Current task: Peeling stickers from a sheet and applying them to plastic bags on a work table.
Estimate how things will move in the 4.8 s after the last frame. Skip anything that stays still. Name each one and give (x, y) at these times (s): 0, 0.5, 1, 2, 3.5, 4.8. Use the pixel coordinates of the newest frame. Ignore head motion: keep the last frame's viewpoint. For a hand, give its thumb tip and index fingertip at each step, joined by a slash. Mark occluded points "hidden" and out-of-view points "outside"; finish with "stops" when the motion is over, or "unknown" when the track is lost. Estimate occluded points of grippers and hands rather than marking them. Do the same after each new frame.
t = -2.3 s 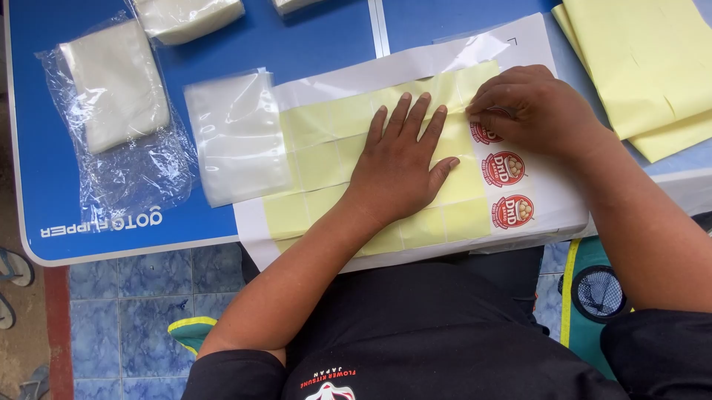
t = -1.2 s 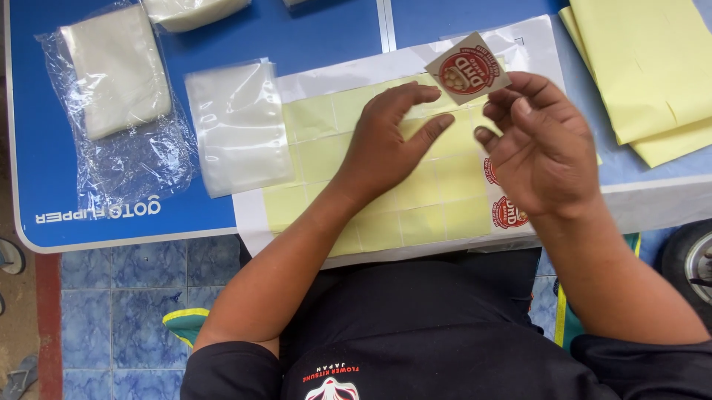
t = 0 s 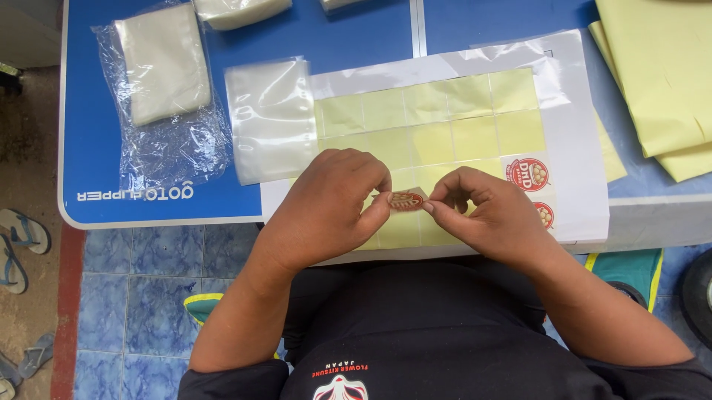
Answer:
red DnD logo sticker: (406, 200) (424, 163) (482, 101) (482, 105) (474, 111) (421, 138)
clear plastic bag: (271, 120) (271, 120) (272, 120) (366, 126) (386, 130) (384, 131)
left hand: (387, 195)/(382, 199) (351, 162)/(350, 124) (317, 186)/(300, 146) (378, 169)/(364, 140) (384, 173)/(374, 139) (374, 139)/(374, 128)
right hand: (431, 208)/(436, 202) (449, 174)/(451, 170) (493, 124)/(498, 129) (497, 125)/(496, 128) (489, 127)/(491, 131) (446, 152)/(447, 153)

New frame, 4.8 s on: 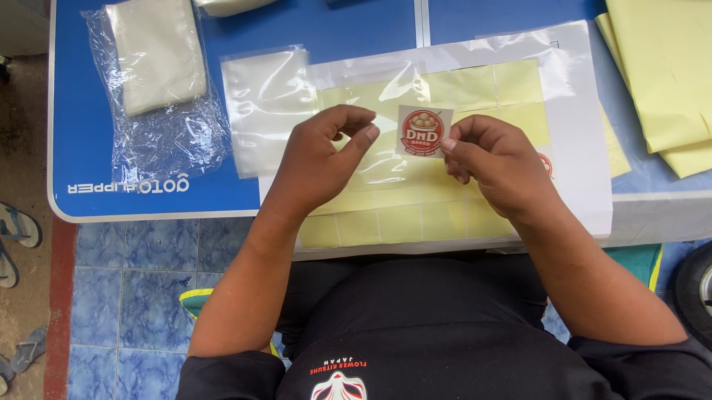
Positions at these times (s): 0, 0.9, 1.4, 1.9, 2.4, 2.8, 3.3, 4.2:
red DnD logo sticker: (423, 131) (391, 136) stops
left hand: (375, 132)/(375, 120) (369, 133)/(367, 124) (367, 134)/(367, 126) (368, 136)/(367, 129) (367, 138)/(367, 133) (369, 144)/(369, 135) (370, 151)/(373, 124) (373, 161)/(386, 139)
right hand: (448, 146)/(449, 147) (418, 143)/(422, 152) (413, 146)/(418, 153) (415, 142)/(418, 148) (416, 141)/(418, 147) (416, 140)/(419, 145) (408, 145)/(419, 145) (408, 147)/(400, 130)

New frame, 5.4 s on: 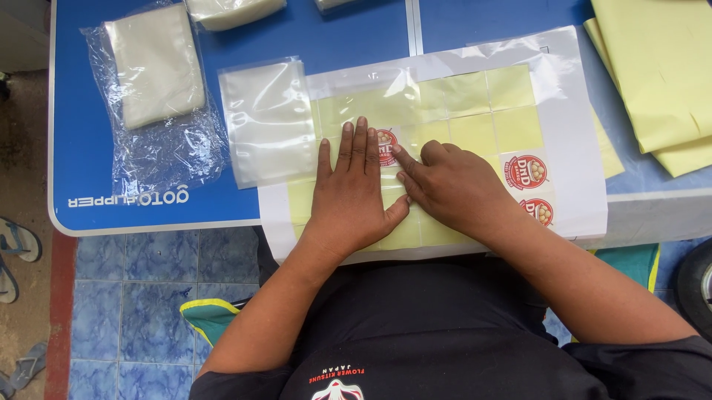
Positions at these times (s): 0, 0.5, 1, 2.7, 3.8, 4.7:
red DnD logo sticker: (525, 171) (525, 171) (525, 171) (525, 171) (525, 171) (497, 128)
yellow and white sticker sheet: (425, 154) (425, 154) (425, 154) (422, 152) (400, 123) (401, 123)
left hand: (405, 199)/(371, 133) (410, 200)/(398, 138) (410, 199)/(383, 127) (413, 191)/(372, 127) (437, 164)/(417, 102) (472, 163)/(459, 109)
right hand: (408, 178)/(397, 148) (428, 153)/(433, 148) (417, 160)/(423, 139) unknown

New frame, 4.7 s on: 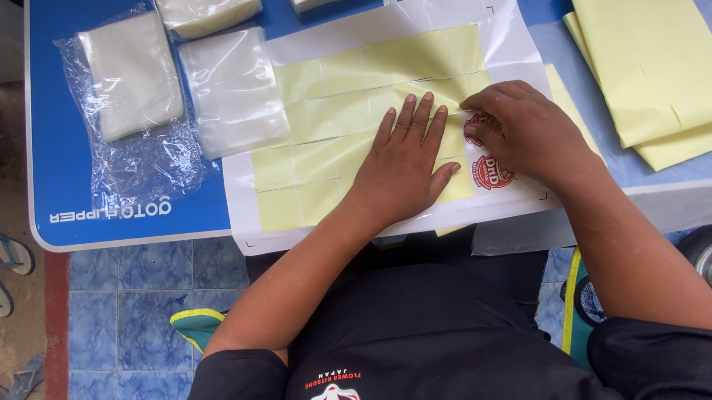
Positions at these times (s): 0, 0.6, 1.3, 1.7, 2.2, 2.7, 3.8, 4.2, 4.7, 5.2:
red DnD logo sticker: (478, 130) (477, 129) (478, 130) (477, 131) (476, 131) (476, 131) (474, 134) (476, 132) (487, 134) (540, 79)
right hand: (473, 128)/(467, 107) (471, 123)/(463, 111) (470, 123)/(464, 112) (469, 120)/(467, 114) (469, 121)/(465, 113) (470, 123)/(462, 112) (470, 125)/(467, 112) (473, 120)/(469, 109) (494, 131)/(505, 110) (545, 87)/(559, 81)

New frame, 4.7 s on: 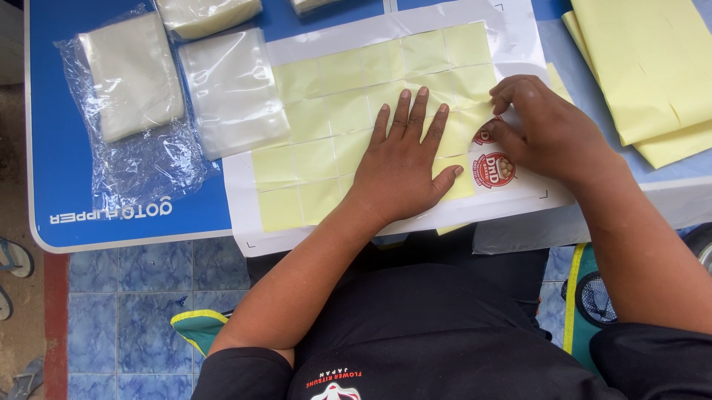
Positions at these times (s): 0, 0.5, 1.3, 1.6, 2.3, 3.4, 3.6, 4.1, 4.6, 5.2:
red DnD logo sticker: (486, 131) (539, 76) (395, 94) (377, 128) (398, 136) (432, 96) (432, 96) (430, 99) (373, 142) (358, 127)
clear plastic bag: hidden hidden (224, 93) (224, 93) (224, 93) (328, 113) (357, 121) stops
left hand: (460, 167)/(444, 106) (459, 165)/(438, 103) (370, 119)/(371, 121) (347, 146)/(348, 151) (322, 150)/(319, 121) (379, 183)/(366, 155) (400, 195)/(388, 168) (332, 157)/(334, 143) (342, 133)/(348, 126) (327, 117)/(331, 127)
right hand: (493, 129)/(504, 108) (544, 84)/(558, 78) (436, 144)/(422, 124) (421, 164)/(423, 131) (428, 150)/(427, 156) (454, 127)/(453, 123) (455, 126)/(453, 122) (452, 131)/(451, 127) (409, 164)/(402, 165) (411, 164)/(409, 135)

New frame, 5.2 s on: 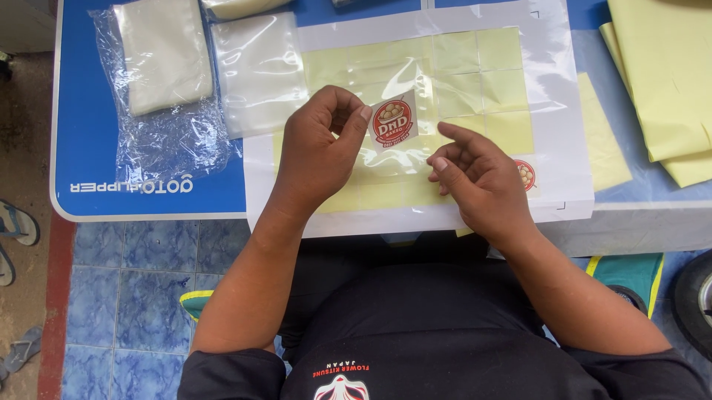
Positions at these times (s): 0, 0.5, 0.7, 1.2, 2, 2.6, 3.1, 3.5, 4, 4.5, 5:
red DnD logo sticker: (393, 121) (397, 132) (395, 129) (393, 129) (389, 131) (389, 133) (389, 133) (390, 133) (389, 134) (395, 132) (398, 140)
left hand: (363, 109)/(366, 118) (371, 112)/(373, 118) (369, 112)/(372, 115) (368, 118)/(369, 114) (365, 119)/(366, 117) (365, 121)/(366, 119) (366, 121)/(365, 120) (365, 122)/(366, 120) (369, 126)/(364, 121) (392, 147)/(391, 140) (398, 164)/(394, 128)
right hand: (439, 163)/(439, 134) (431, 153)/(426, 152) (429, 150)/(423, 151) (421, 145)/(418, 145) (420, 149)/(418, 150) (419, 151)/(415, 151) (420, 153)/(416, 152) (419, 152)/(415, 152) (416, 160)/(415, 155) (411, 154)/(407, 140) (405, 158)/(405, 122)

